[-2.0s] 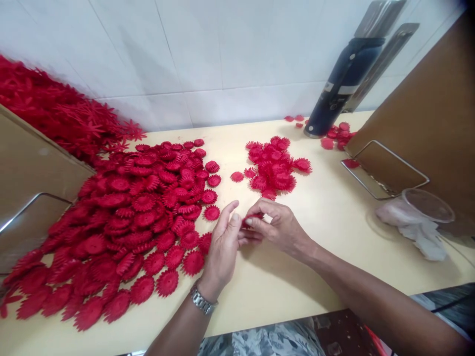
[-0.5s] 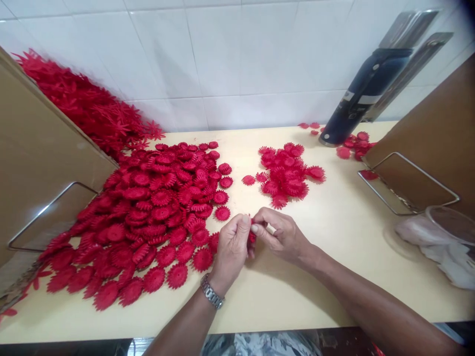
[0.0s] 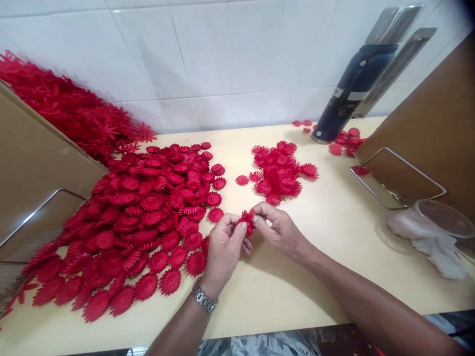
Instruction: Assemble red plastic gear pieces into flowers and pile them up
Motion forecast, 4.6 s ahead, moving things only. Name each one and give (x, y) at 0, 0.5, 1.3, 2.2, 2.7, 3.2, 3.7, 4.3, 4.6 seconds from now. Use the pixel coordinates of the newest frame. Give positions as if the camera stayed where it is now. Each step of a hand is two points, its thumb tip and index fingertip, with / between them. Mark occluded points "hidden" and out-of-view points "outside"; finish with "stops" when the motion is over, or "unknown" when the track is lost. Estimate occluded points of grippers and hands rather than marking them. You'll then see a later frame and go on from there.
stack of red gear-shaped flower pieces: (247, 222) (248, 227) (247, 226) (241, 227) (251, 224) (247, 224) (242, 235) hidden hidden
left hand: (247, 222)/(245, 230) (248, 225)/(243, 232) (248, 223)/(241, 230) (243, 222)/(242, 237) (249, 223)/(246, 230) (250, 224)/(247, 228) (242, 212)/(251, 216) (205, 186)/(225, 174) (217, 185)/(238, 170)
right hand: (252, 218)/(252, 225) (254, 218)/(252, 225) (272, 196)/(271, 202) (244, 235)/(249, 231) (252, 221)/(255, 228) (248, 223)/(253, 242) (244, 222)/(247, 228) (210, 197)/(206, 177) (230, 175)/(230, 163)

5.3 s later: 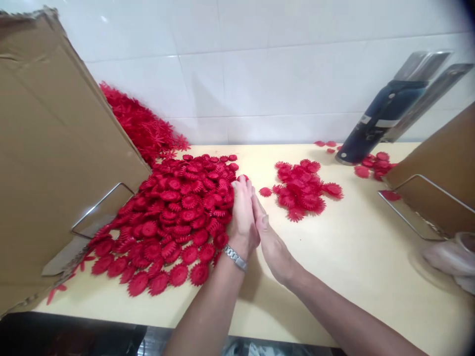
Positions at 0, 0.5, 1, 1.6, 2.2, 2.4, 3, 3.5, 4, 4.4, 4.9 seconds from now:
left hand: (237, 187)/(249, 175) (256, 203)/(266, 202) (257, 208)/(260, 196) (273, 215)/(268, 222) (266, 213)/(264, 230) (264, 213)/(266, 231) (260, 213)/(259, 228) (267, 217)/(268, 233) (273, 221)/(269, 224) (270, 218)/(267, 225) (269, 215)/(266, 229)
right hand: (262, 206)/(252, 188) (284, 178)/(271, 170) (263, 225)/(263, 217) (273, 215)/(274, 222) (269, 224)/(274, 224) (270, 224)/(274, 229) (285, 209)/(288, 216) (273, 220)/(275, 218) (273, 219)/(281, 230) (272, 216)/(277, 231) (273, 220)/(275, 227)

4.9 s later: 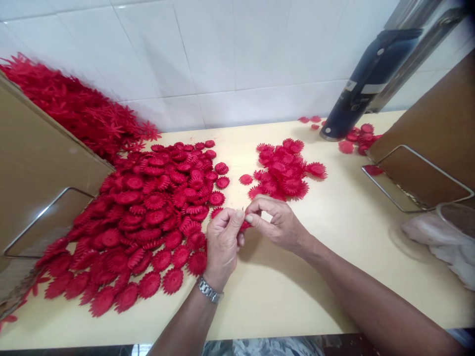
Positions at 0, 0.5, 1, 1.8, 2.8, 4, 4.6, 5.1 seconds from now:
stack of red gear-shaped flower pieces: (244, 222) (242, 215) (236, 212) (244, 219) (251, 224) (242, 225) (234, 224) (235, 222)
left hand: (242, 209)/(241, 225) (242, 211)/(240, 223) (234, 209)/(235, 223) (239, 214)/(239, 227) (246, 219)/(248, 232) (240, 221)/(238, 225) (234, 220)/(230, 224) (229, 220)/(225, 223)
right hand: (247, 215)/(250, 222) (257, 204)/(260, 213) (264, 188)/(267, 199) (261, 180)/(249, 204) (247, 212)/(264, 219) (238, 228)/(246, 230) (238, 222)/(241, 225) (246, 215)/(248, 222)

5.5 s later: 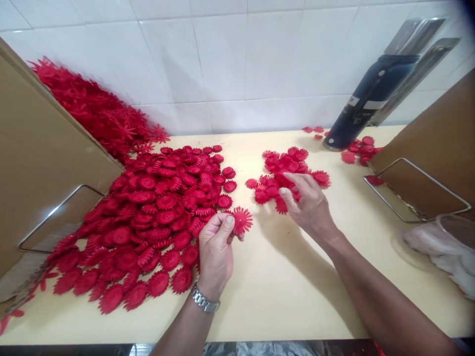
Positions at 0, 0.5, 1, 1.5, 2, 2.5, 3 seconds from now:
stack of red gear-shaped flower pieces: (240, 221) (252, 230) (246, 226) (239, 216) hidden hidden hidden
left hand: (236, 216)/(235, 225) (249, 222)/(245, 230) (242, 219)/(242, 227) (231, 208)/(230, 218) (233, 185)/(240, 190) (176, 229)/(189, 229) (212, 223)/(212, 213)
right hand: (282, 190)/(278, 181) (251, 224)/(252, 231) (250, 224)/(251, 223) (299, 177)/(294, 172) (273, 197)/(267, 194) (230, 202)/(230, 202) (231, 206)/(227, 206)

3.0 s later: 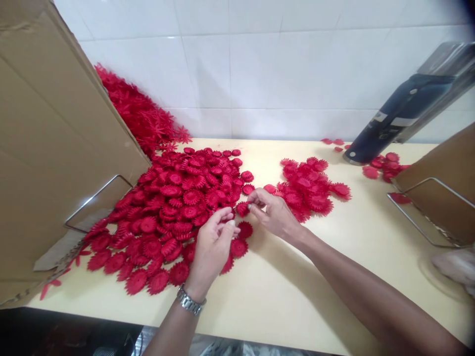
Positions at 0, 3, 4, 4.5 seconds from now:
left hand: (235, 221)/(234, 212) (294, 262)/(290, 256) (254, 296)/(259, 307) (252, 291)/(258, 302)
right hand: (252, 207)/(248, 207) outside (251, 227)/(251, 228) (250, 230)/(249, 231)

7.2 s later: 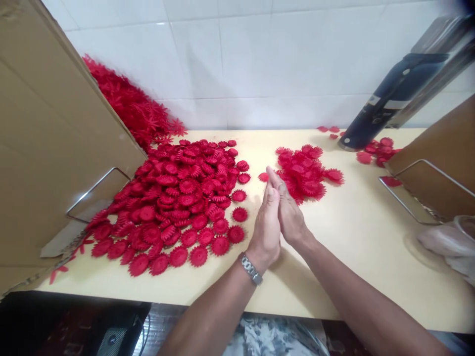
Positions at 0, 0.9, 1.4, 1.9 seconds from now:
left hand: (272, 188)/(283, 177) (237, 217)/(242, 204) (237, 213)/(239, 200) (223, 216)/(230, 213)
right hand: (280, 178)/(268, 166) (244, 215)/(243, 215) (241, 208)/(245, 217) (259, 225)/(262, 225)

